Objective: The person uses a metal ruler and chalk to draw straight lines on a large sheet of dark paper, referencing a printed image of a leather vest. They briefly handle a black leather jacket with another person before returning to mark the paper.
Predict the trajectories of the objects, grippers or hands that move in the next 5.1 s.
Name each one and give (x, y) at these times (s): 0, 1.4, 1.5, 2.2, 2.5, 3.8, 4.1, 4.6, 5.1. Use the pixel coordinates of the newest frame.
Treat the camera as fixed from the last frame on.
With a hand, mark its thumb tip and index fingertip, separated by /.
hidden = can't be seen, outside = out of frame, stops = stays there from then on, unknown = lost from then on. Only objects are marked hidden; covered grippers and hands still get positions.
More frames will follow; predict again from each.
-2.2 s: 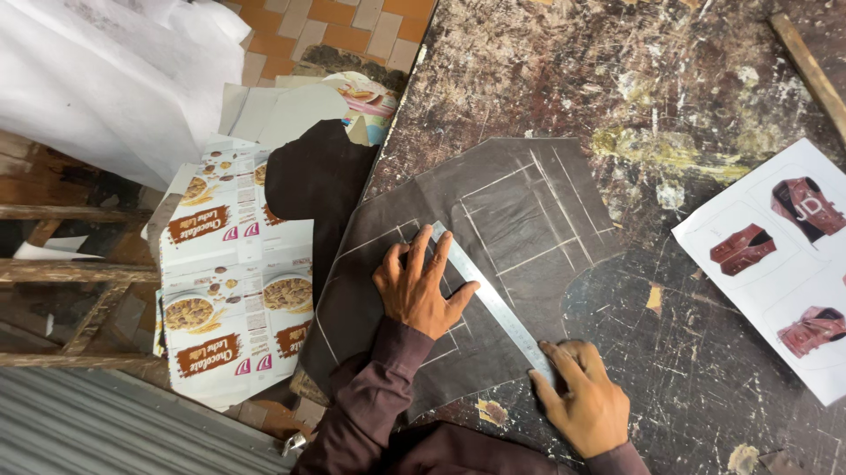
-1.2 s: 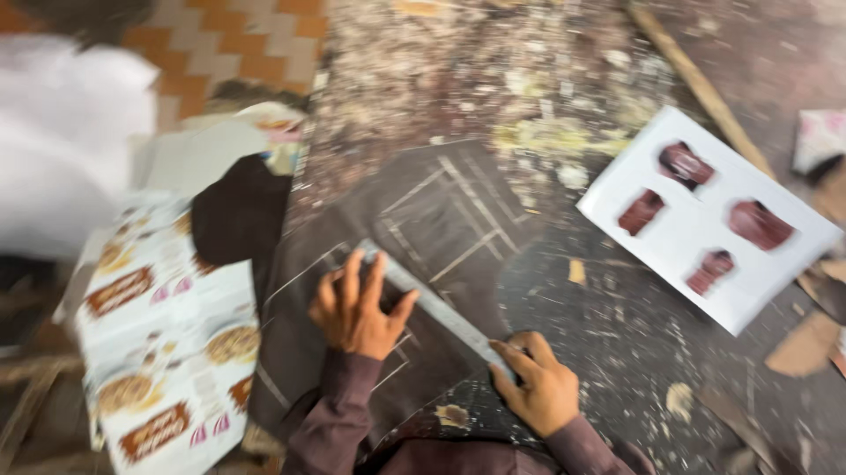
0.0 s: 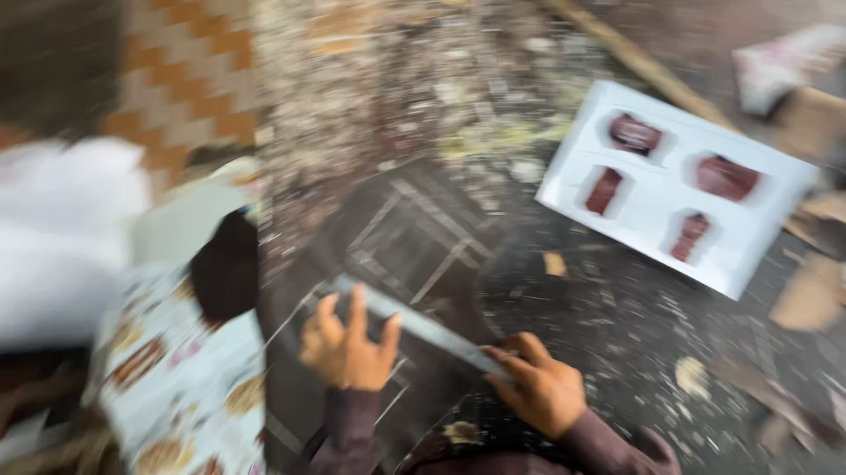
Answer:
metal ruler: (426, 329) (416, 334) (414, 335) (400, 335) (399, 337) (410, 335) (428, 335) stops
white chalk piece: hidden (506, 317) (467, 304) (326, 278) hidden (527, 353) (545, 386) (538, 393) (533, 389)
left hand: (398, 319)/(361, 290) (383, 320)/(342, 291) (382, 321)/(341, 292) (375, 320)/(333, 294) (375, 320)/(331, 292) (385, 324)/(344, 291) (386, 324)/(347, 294) (390, 327)/(333, 296) (401, 333)/(338, 296)
right hand: (491, 379)/(487, 349) (512, 325)/(497, 311) (476, 308)/(463, 297) (342, 270)/(325, 266) (341, 280)/(320, 278) (531, 357)/(517, 341) (515, 390)/(520, 361) (510, 395)/(510, 367) (507, 402)/(509, 367)

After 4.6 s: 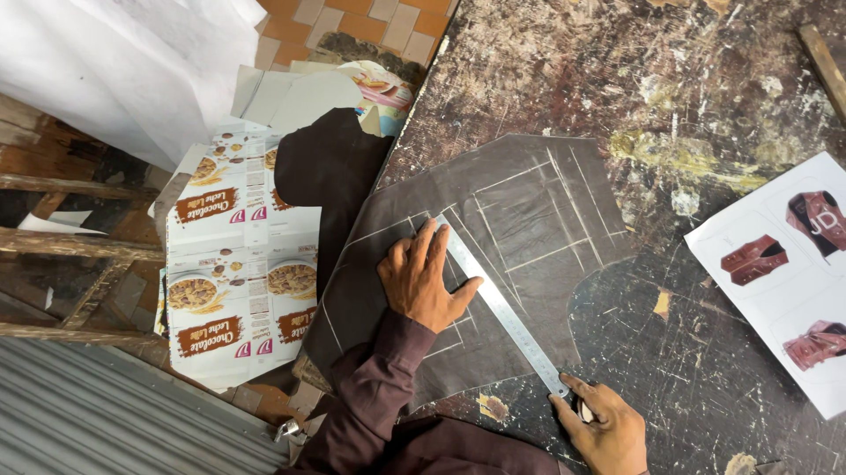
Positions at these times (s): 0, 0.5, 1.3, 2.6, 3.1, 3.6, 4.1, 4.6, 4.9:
metal ruler: (500, 306) (502, 307) (498, 306) (503, 305) (501, 306) (499, 284) (501, 286) (501, 305) (500, 304)
white chalk piece: (586, 412) (582, 406) (467, 228) (564, 357) hidden hidden hidden hidden hidden
right hand: (555, 400)/(567, 375) (550, 405)/(565, 375) (469, 240)/(472, 217) (570, 372)/(571, 351) (533, 304)/(514, 291) (526, 307)/(520, 295) (531, 302)/(522, 289) (534, 293)/(514, 283) (532, 300)/(507, 288)

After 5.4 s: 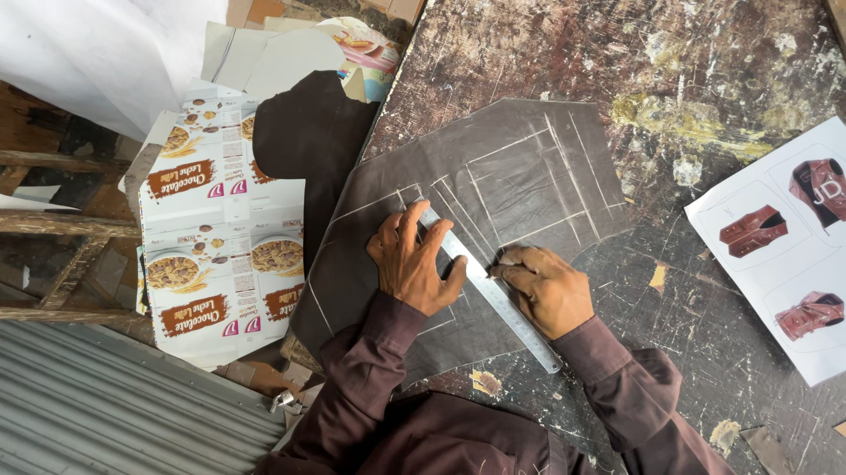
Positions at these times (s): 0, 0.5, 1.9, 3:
metal ruler: (489, 288) (489, 289) (480, 277) (653, 302)
left hand: (461, 261)/(449, 227) (461, 260)/(448, 226) (467, 256)/(445, 218) (339, 199)/(345, 204)
right hand: (510, 281)/(494, 270) (553, 258)/(534, 247) (527, 307)/(514, 275) (558, 345)/(590, 337)

